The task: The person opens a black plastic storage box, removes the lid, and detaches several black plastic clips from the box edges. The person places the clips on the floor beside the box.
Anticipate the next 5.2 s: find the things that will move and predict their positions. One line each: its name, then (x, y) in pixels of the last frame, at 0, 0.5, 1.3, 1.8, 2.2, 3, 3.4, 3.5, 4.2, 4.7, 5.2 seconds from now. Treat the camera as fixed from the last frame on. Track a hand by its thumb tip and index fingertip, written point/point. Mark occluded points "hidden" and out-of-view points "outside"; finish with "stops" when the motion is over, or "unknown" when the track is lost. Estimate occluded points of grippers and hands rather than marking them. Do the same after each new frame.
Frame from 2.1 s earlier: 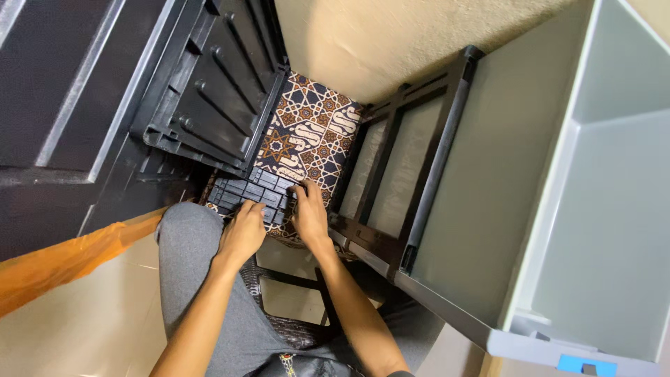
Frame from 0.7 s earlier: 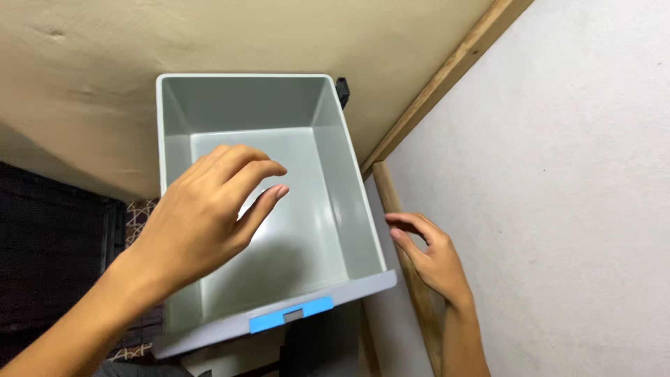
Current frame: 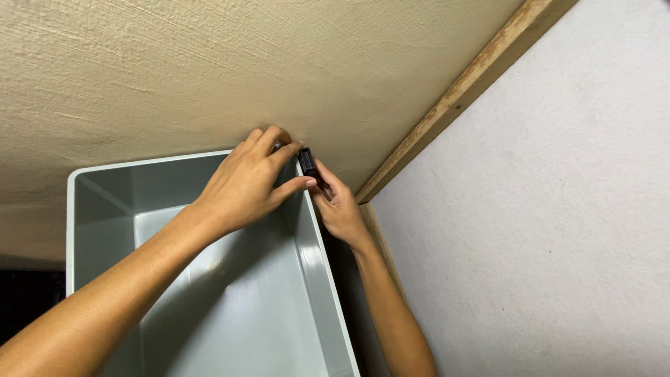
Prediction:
black plastic post clip: (313, 171) (304, 164) (304, 162) (304, 163) (307, 173) (333, 180) (391, 370) outside outside outside outside
left hand: (310, 185)/(296, 147) (307, 174)/(294, 150) (312, 168)/(298, 143) (311, 170)/(298, 139) (311, 176)/(297, 145) (318, 178)/(322, 130) (312, 327)/(328, 260) outside/(301, 357) outside outside outside
right hand: (308, 185)/(311, 154) (301, 185)/(299, 166) (296, 198)/(302, 175) (296, 196)/(298, 176) (304, 205)/(309, 178) (325, 214)/(338, 185) (381, 365)/(409, 322) outside outside outside outside

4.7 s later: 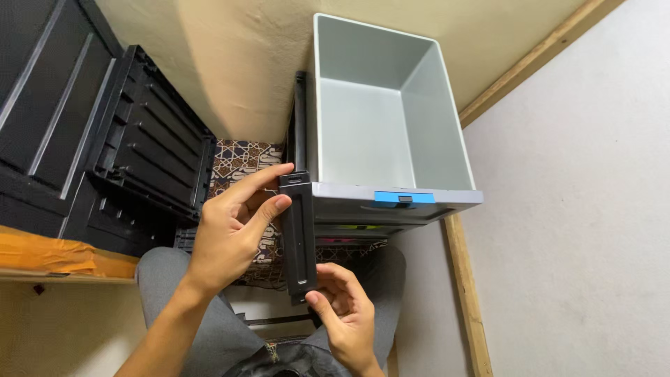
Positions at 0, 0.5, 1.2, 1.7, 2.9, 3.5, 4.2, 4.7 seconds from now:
black plastic post clip: (299, 237) (261, 239) (201, 234) (186, 236) (217, 205) (229, 212) (231, 205) (231, 205)
left hand: (287, 203)/(289, 167) (245, 205)/(245, 170) (192, 235)/(177, 196) (177, 240)/(163, 212) (217, 235)/(218, 228) (230, 248)/(220, 235) (215, 257)/(214, 244) (216, 257)/(215, 242)
right hand: (311, 296)/(316, 267) (285, 297)/(290, 268) (250, 282)/(231, 271) (234, 270)/(220, 258) (242, 219)/(232, 211) (253, 227)/(243, 217) (232, 251)/(236, 229) (234, 245)/(238, 227)

